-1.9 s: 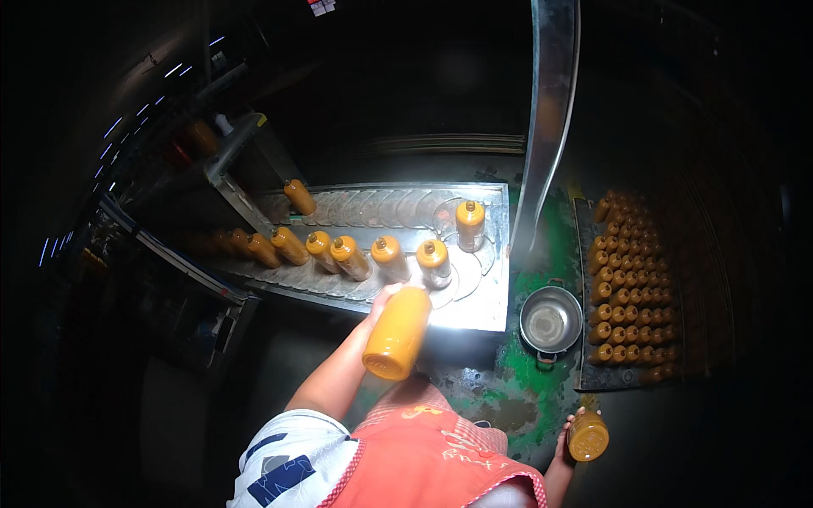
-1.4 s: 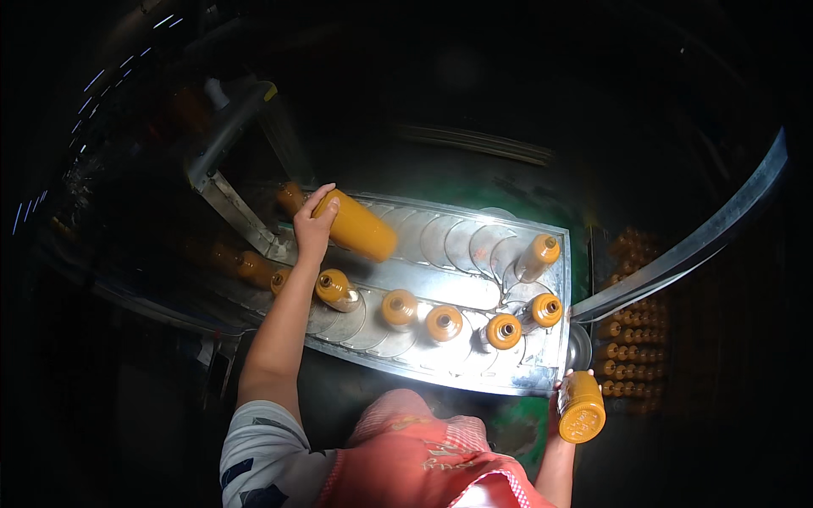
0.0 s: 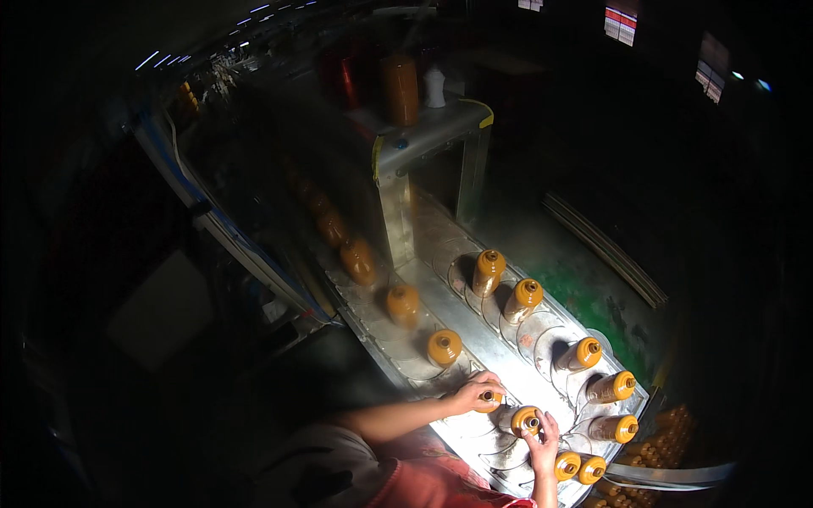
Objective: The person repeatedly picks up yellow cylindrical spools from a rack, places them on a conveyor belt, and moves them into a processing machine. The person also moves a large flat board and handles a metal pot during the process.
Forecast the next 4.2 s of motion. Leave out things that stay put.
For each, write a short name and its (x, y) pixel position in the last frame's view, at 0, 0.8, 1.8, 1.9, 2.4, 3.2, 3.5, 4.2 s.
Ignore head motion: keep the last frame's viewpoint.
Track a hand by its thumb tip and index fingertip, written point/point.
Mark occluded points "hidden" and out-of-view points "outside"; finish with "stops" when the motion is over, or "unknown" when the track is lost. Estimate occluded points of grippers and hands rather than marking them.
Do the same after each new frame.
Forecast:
yellow bottle: (488, 398) (500, 376) hidden hidden hidden hidden hidden hidden
yellow bottle: (522, 422) (535, 399) hidden hidden hidden hidden hidden hidden
yellow bottle: hidden hidden (574, 497) (574, 497) (574, 497) (571, 502) outside (560, 458)
yellow bottle: hidden hidden (579, 505) (579, 505) (579, 505) outside outside (562, 502)
left hand: (495, 406)/(502, 393) (477, 424)/(481, 410) (543, 493)/(550, 495) (543, 492)/(551, 495) (544, 500)/(552, 503) (548, 507)/(556, 507) (554, 498)/(562, 492) (558, 435)/(560, 448)
right hand: (520, 434)/(539, 414) (513, 459)/(527, 451) outside outside (569, 506)/(580, 500) outside outside (571, 483)/(570, 479)

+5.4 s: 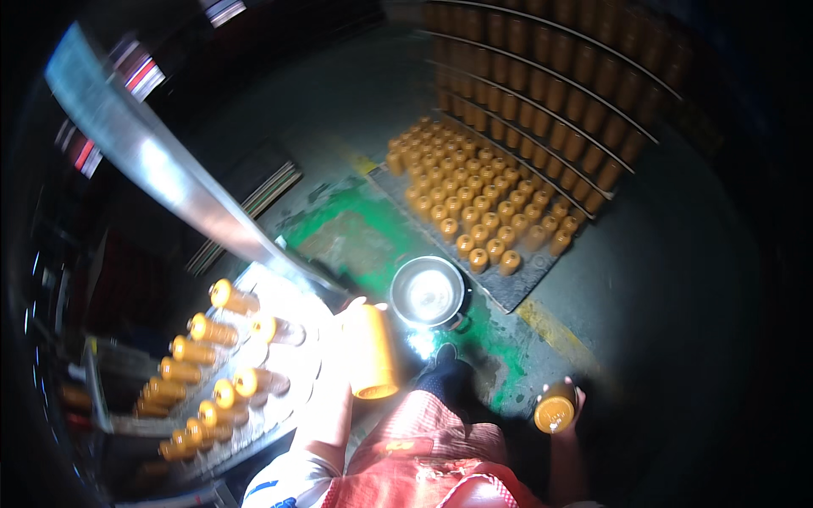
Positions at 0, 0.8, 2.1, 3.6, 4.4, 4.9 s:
yellow bottle: (370, 351) (244, 486) (230, 437) hidden hidden hidden
yellow bottle: (556, 409) (410, 380) (236, 321) hidden hidden hidden
left hand: (349, 312)/(371, 306) (222, 467)/(229, 453) (230, 446)/(220, 441) (395, 400)/(401, 393) (490, 296)/(495, 285) (499, 295)/(508, 279)
right hand: (573, 392)/(562, 382) (397, 335)/(369, 334) (243, 332)/(230, 322) (524, 386)/(520, 377) (554, 345)/(556, 336) (532, 256)/(528, 240)

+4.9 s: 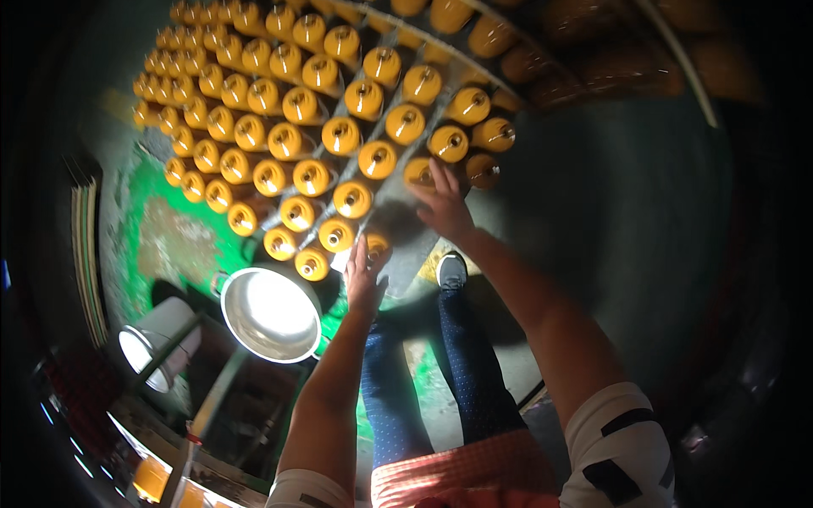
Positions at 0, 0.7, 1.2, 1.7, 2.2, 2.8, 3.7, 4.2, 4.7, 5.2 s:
yellow bottle: (373, 248) (390, 258) (353, 423) (266, 410) (259, 408) (310, 395) (384, 289) stops
yellow bottle: (422, 174) (427, 183) (431, 350) (323, 410) (312, 424) (399, 343) (402, 262) stops
yellow bottle: (337, 235) (337, 235) (337, 235) (337, 235) (337, 235) (337, 235) (337, 235) (326, 259) (304, 345) (277, 407)
yellow bottle: (352, 199) (352, 199) (352, 199) (352, 199) (352, 199) (352, 199) (352, 199) (339, 233) (341, 267) (328, 377)
left hand: (384, 281)/(390, 254) (412, 269)/(415, 256) (324, 409)/(323, 387) (258, 381)/(266, 368) (255, 378)/(261, 365) (290, 365)/(305, 349) (383, 300)/(373, 282) (366, 264)/(362, 248) (326, 350)/(310, 333) (267, 381)/(275, 368)
right hand: (423, 212)/(409, 186) (425, 204)/(411, 189) (449, 324)/(434, 311) (309, 376)/(302, 378) (291, 381)/(289, 379) (411, 295)/(398, 288) (416, 271)/(400, 256) (364, 243)/(342, 236) (377, 266)/(356, 246) (326, 348)/(315, 347)

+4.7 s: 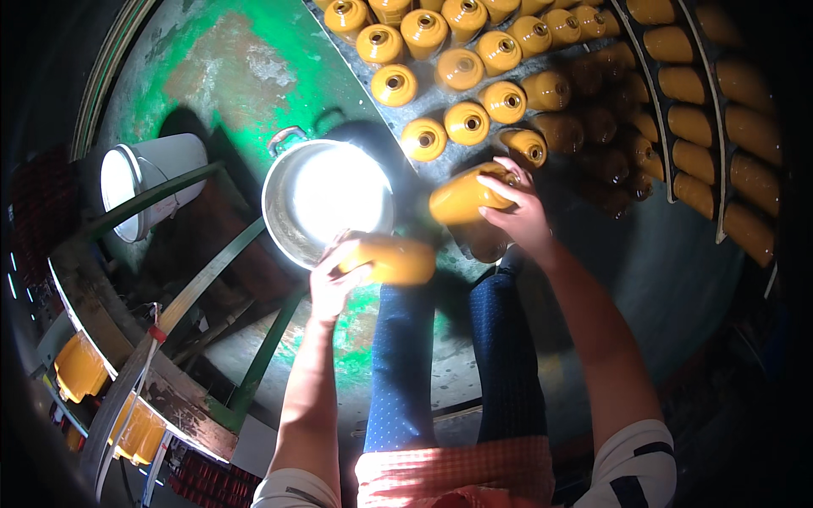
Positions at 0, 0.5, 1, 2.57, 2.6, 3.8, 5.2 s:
yellow bottle: (387, 260) (282, 318) (266, 300) (449, 200) stops
yellow bottle: (473, 194) (391, 309) (353, 312) (505, 193) stops
yellow bottle: (424, 138) (424, 138) (424, 138) (424, 138) (424, 138) (307, 320) (260, 306)
yellow bottle: (523, 147) (523, 147) (523, 147) (523, 147) (523, 147) (395, 269) (369, 313)
left hand: (370, 271)/(360, 243) (260, 275)/(281, 264) (263, 261)/(283, 249) (429, 196)/(430, 170) (426, 188)/(429, 160) (260, 297)/(274, 275) (262, 265)/(279, 250)
right hand: (484, 212)/(478, 181) (378, 270)/(358, 261) (346, 253)/(319, 259) (501, 208)/(494, 189) (501, 198)/(496, 176) (428, 259)/(406, 215) (362, 263)/(340, 259)

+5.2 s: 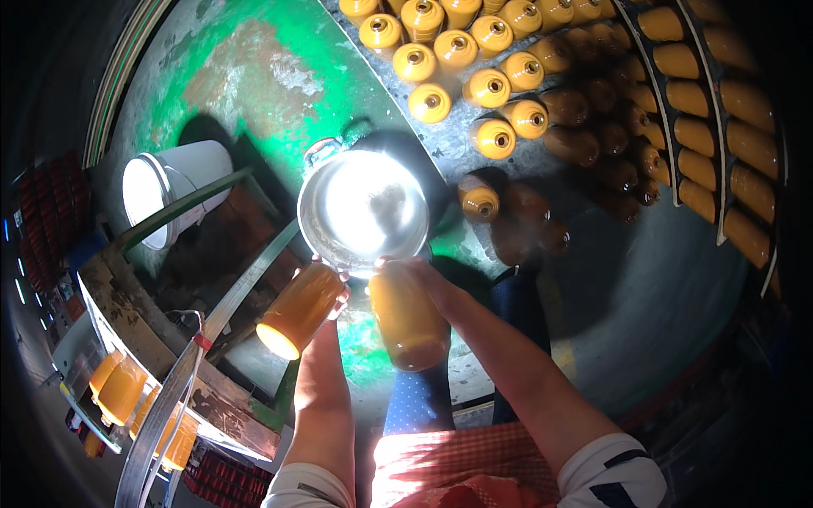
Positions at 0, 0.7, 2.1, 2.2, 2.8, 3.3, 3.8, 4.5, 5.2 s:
yellow bottle: (301, 311) (364, 312) (481, 206) stops
yellow bottle: (409, 315) (525, 330) (593, 224) stops
yellow bottle: hidden (566, 138) (566, 138) (566, 138) (535, 191) (350, 330) (309, 320) (341, 307) (436, 152)
yellow bottle: hidden hidden (600, 197) (600, 197) (629, 233) (449, 329) (397, 331) (522, 265) (555, 149)
left hand: (299, 272)/(317, 258) (354, 263)/(384, 255) (542, 169)/(563, 150) (540, 159)/(563, 141) (495, 213)/(492, 180) (334, 290)/(347, 278) (300, 282)/(324, 270) (307, 276)/(329, 252) (441, 169)/(440, 148)
right hand: (399, 269)/(376, 266) (529, 278)/(507, 277) (580, 216)/(595, 201) (583, 206)/(597, 188) (627, 257)/(641, 242) (463, 285)/(443, 275) (384, 288)/(369, 282) (555, 230)/(539, 212) (539, 167)/(537, 147)

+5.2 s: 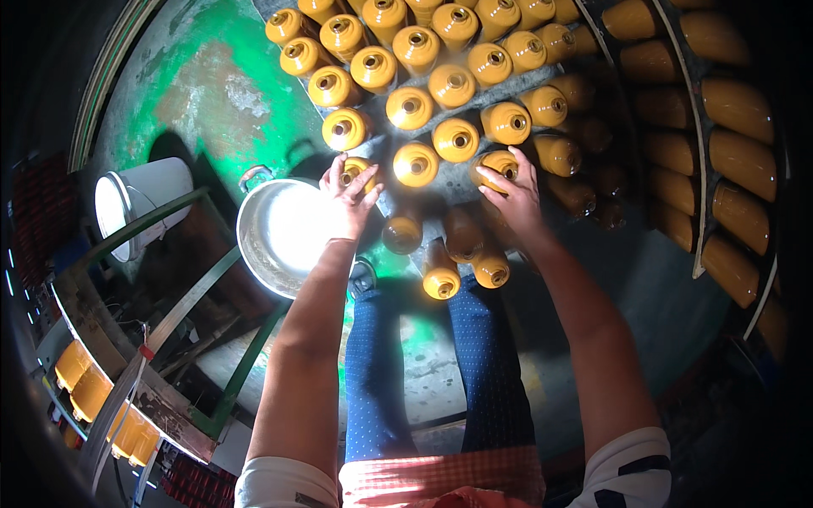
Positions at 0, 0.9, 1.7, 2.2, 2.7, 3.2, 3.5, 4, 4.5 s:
yellow bottle: (415, 164) (419, 156) (287, 337) (252, 347) (248, 345) (261, 336) (343, 276) (421, 157) (410, 160)
yellow bottle: (455, 138) (453, 132) (393, 324) (296, 356) (306, 363) (358, 357) (558, 321) (573, 246) (559, 217)
left hand: (378, 190)/(375, 169) (427, 185)/(443, 165) (241, 307)/(259, 291) (251, 304)/(264, 296) (255, 300)/(270, 291) (255, 293)/(273, 278) (298, 228)/(317, 208) (411, 164)/(409, 138) (394, 181)/(405, 162)
right hand: (485, 188)/(482, 167) (447, 160)/(430, 140) (437, 274)/(418, 253) (316, 301)/(305, 304) (321, 300)/(302, 307) (380, 293)/(361, 291) (599, 294)/(587, 276) (580, 256)/(587, 247) (534, 230)/(540, 215)

